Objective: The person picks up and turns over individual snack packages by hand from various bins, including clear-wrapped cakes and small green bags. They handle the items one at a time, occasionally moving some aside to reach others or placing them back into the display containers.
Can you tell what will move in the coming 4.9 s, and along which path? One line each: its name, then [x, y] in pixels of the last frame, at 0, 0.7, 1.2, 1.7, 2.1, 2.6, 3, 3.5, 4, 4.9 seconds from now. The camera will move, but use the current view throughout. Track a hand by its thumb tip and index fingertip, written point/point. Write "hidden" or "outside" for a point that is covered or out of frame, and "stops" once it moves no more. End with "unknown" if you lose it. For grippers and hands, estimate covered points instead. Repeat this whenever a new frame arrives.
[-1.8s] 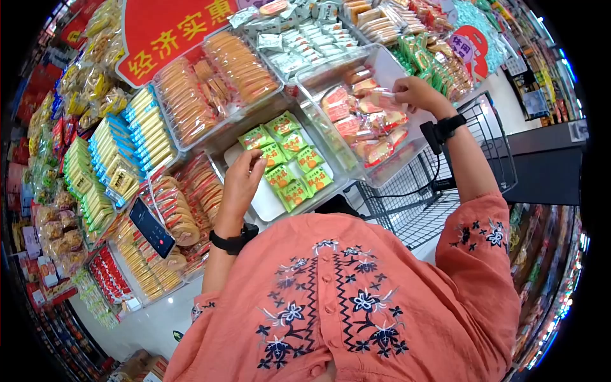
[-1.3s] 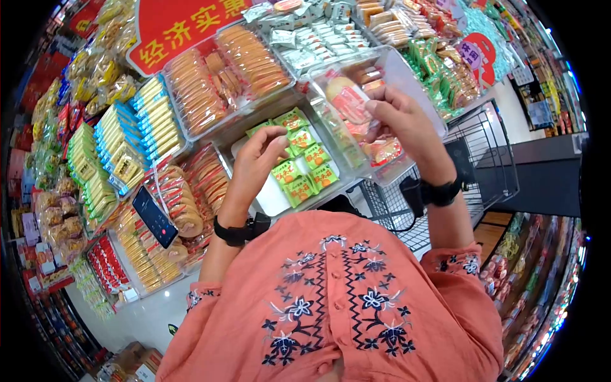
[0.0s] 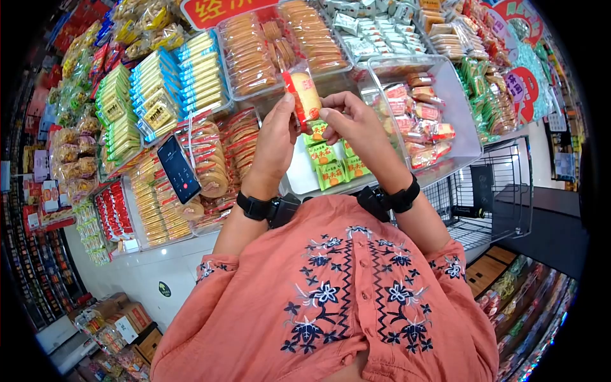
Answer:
clear-wrapped oval cake with red stripe: [303, 95] [306, 94] [305, 90] [306, 69] [303, 48] [284, 20] [276, 7] [272, 11] [273, 10] hidden
left hand: [285, 94]/[307, 92] [286, 93]/[308, 93] [286, 92]/[307, 93] [301, 89]/[298, 84] [309, 69]/[300, 65] [289, 32]/[285, 34] [284, 8]/[283, 20] [279, 16]/[274, 16] [282, 16]/[273, 13] [319, 80]/[313, 69]
right hand: [324, 112]/[323, 106] [323, 106]/[321, 102] [320, 102]/[319, 100] [318, 83]/[318, 80] [320, 63]/[315, 61] [320, 52]/[314, 45] [339, 63]/[333, 55] [343, 74]/[337, 64] [350, 81]/[343, 71] [443, 80]/[439, 75]

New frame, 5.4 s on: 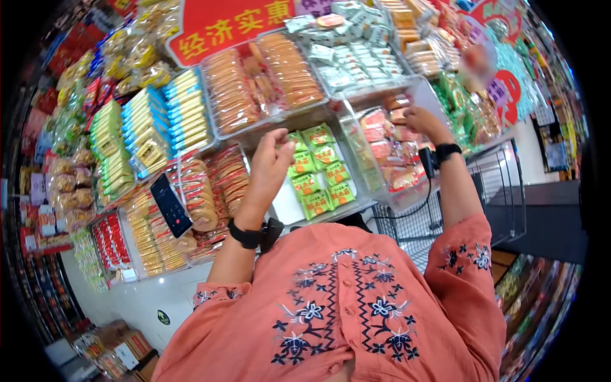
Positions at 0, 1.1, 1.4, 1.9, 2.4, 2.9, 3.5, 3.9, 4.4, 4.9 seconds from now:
clear-wrapped oval cake with red stripe: [400, 116] [296, 128] [291, 123] [287, 124] [284, 122] [274, 109] [267, 103] [265, 111] [251, 53] [241, 48]
left hand: [291, 145]/[285, 133] [290, 145]/[298, 138] [286, 142]/[293, 135] [281, 140]/[288, 134] [278, 137]/[284, 133] [269, 123]/[275, 122] [259, 115]/[267, 111] [249, 116]/[249, 108] [237, 131]/[235, 122] [232, 134]/[230, 126]
right hand: [404, 122]/[401, 119] [316, 136]/[311, 107] [309, 136]/[307, 115] [304, 136]/[302, 122] [301, 132]/[298, 119] [297, 125]/[292, 115] [292, 85]/[291, 80] [271, 92]/[277, 93] [262, 54]/[269, 54] [242, 53]/[256, 48]

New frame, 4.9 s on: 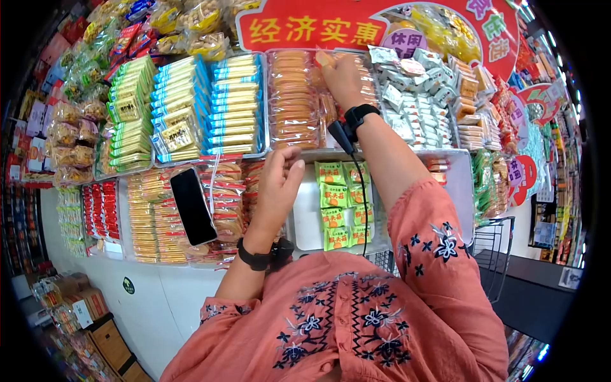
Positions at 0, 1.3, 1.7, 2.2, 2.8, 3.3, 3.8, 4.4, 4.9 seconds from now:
clear-wrapped oval cake with red stripe: hidden hidden hidden hidden [460, 225] [460, 225] [455, 221] [459, 296] [369, 235]
left hand: [301, 163]/[298, 151] [306, 168]/[304, 159] [305, 170]/[303, 161] [306, 175]/[304, 166] [331, 199]/[330, 190] [343, 205]/[342, 195] [339, 204]/[337, 194] [363, 202]/[369, 199] [336, 195]/[339, 184]
right hand: [323, 65]/[337, 66] [323, 61]/[331, 71] [323, 62]/[328, 65] [323, 60]/[336, 66] [462, 167]/[458, 165] [443, 198]/[441, 192] [442, 199]/[442, 191] [420, 210]/[425, 195] [384, 180]/[383, 154]

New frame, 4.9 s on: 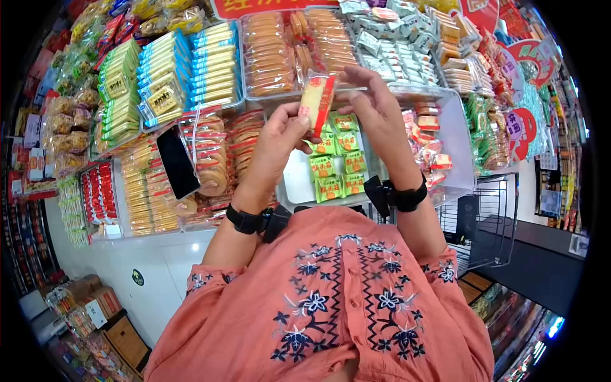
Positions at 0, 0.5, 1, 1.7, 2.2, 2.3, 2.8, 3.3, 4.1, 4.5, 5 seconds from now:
clear-wrapped oval cake with red stripe: [316, 104] [310, 100] [309, 88] [299, 13] [290, 16] [290, 17] [289, 18] [300, 23] stops
left hand: [306, 115]/[310, 109] [300, 113]/[305, 106] [290, 98]/[296, 81] [270, 91]/[261, 75] [260, 96]/[252, 79] [261, 95]/[253, 80] [267, 95]/[259, 81] [267, 101]/[260, 87] [319, 137]/[316, 126] [328, 149]/[325, 135] [337, 151]/[335, 139]
right hand: [352, 93]/[349, 71] [332, 85]/[333, 77] [324, 79]/[323, 78] [306, 21]/[310, 23] [290, 17]/[300, 18] [290, 17]/[299, 18] [286, 15]/[292, 13] [286, 16]/[291, 12] [369, 132]/[364, 126] [434, 141]/[429, 137] [448, 157]/[447, 148]

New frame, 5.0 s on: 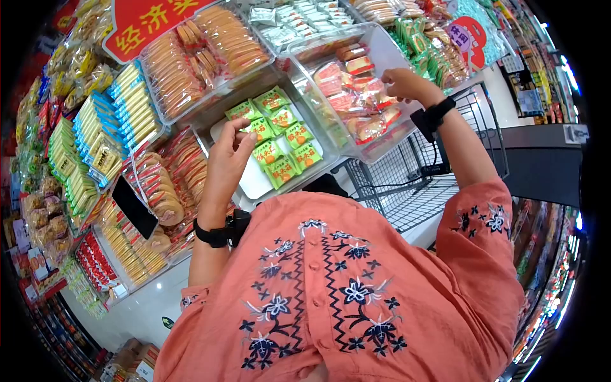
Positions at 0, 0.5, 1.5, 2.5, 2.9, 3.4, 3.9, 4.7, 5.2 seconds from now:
clear-wrapped oval cake with red stripe: hidden hidden [387, 104] [238, 116] [210, 108] stops
left hand: [253, 136]/[250, 125] [251, 136]/[247, 128] [251, 143]/[250, 136] [212, 121]/[227, 114] [195, 123]/[199, 112] [194, 122]/[199, 114] [201, 129]/[193, 114] [191, 134]/[183, 112] [182, 129]/[182, 113]
right hand: [389, 91]/[386, 82] [395, 106]/[386, 92] [389, 103]/[391, 99] [254, 103]/[241, 92] [232, 94]/[225, 93] [228, 92]/[223, 91] [227, 82]/[219, 85] [232, 98]/[224, 82] [233, 99]/[224, 84]

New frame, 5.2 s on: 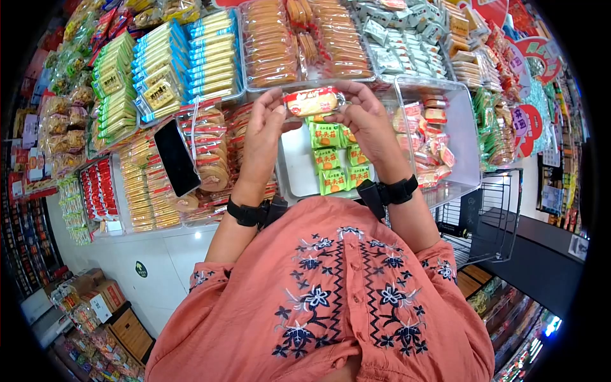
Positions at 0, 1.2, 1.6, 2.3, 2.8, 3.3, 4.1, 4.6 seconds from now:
clear-wrapped oval cake with red stripe: [312, 101] [319, 74] [330, 32] [312, 28] [310, 29] [311, 29] [325, 38] [325, 38]
left hand: [281, 107]/[282, 90] [298, 93]/[299, 88] [292, 99]/[293, 94] [285, 99]/[286, 94] [289, 101]/[291, 96] [292, 104]/[294, 100] [318, 117]/[317, 110] [330, 123]/[328, 117]
right hand: [344, 105]/[336, 85] [327, 78]/[323, 82] [336, 27]/[340, 33] [306, 18]/[321, 22] [307, 21]/[314, 17] [306, 23]/[315, 24] [434, 104]/[430, 92] [423, 124]/[420, 114]

